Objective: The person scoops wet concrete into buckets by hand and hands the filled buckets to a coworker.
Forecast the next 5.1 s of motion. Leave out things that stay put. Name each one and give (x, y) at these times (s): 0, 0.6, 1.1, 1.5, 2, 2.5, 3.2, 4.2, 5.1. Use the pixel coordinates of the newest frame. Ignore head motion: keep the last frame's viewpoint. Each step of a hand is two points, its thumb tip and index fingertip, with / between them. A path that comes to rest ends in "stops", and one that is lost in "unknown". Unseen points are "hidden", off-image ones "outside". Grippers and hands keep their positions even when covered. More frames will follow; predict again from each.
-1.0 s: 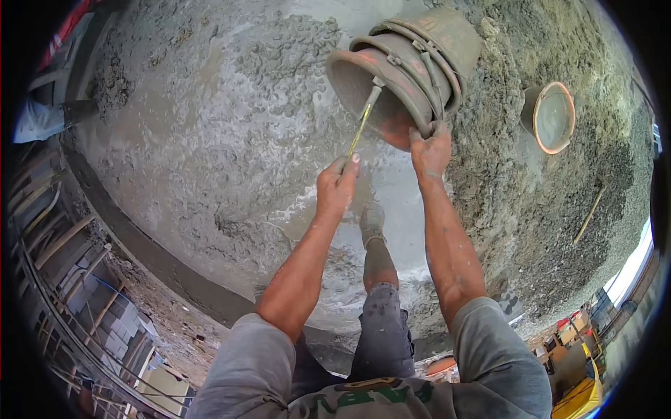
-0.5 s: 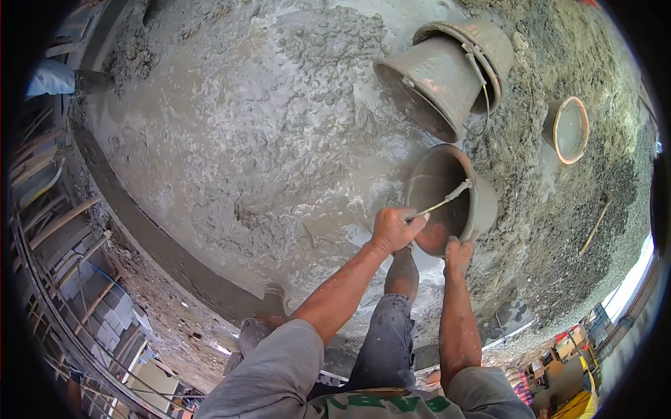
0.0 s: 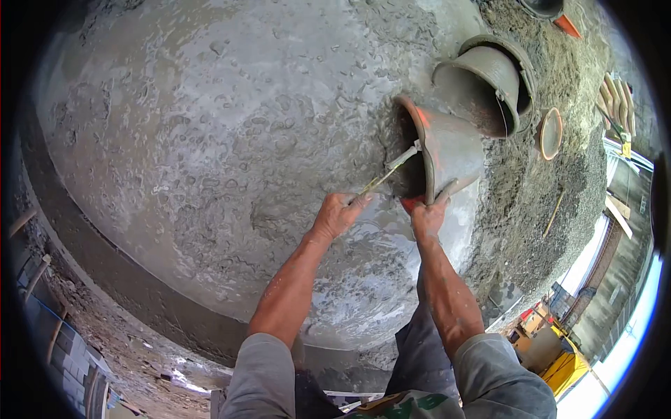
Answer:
cement-coated orange bucket with yellow handle: (436, 150) (197, 234) (250, 227) outside hidden hidden hidden hidden hidden
cement-coated gray bucket with wire handle: (478, 89) (478, 89) (478, 89) (478, 89) (478, 89) (478, 89) (466, 87) (418, 96) (251, 231)
left hand: (370, 195)/(361, 205) (195, 352)/(203, 340) (275, 327)/(267, 336) unknown
right hand: (423, 203)/(455, 184) (262, 268)/(275, 241) (341, 242)/(336, 234) outside/(362, 406) unknown

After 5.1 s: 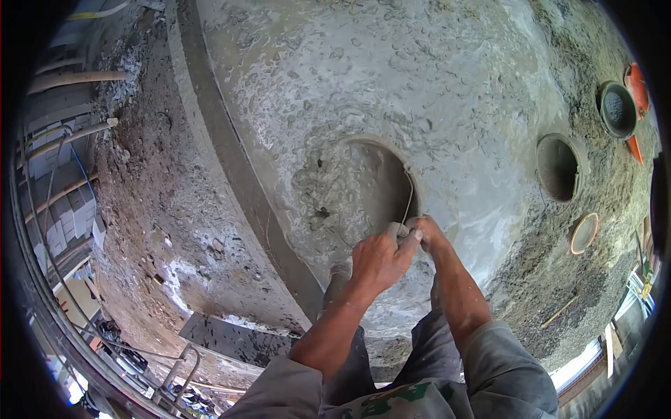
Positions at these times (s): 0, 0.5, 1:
cement-coated gray bucket with wire handle: (372, 186) (411, 190) hidden
right hand: (407, 230)/(402, 224) (448, 225)/(442, 222) unknown

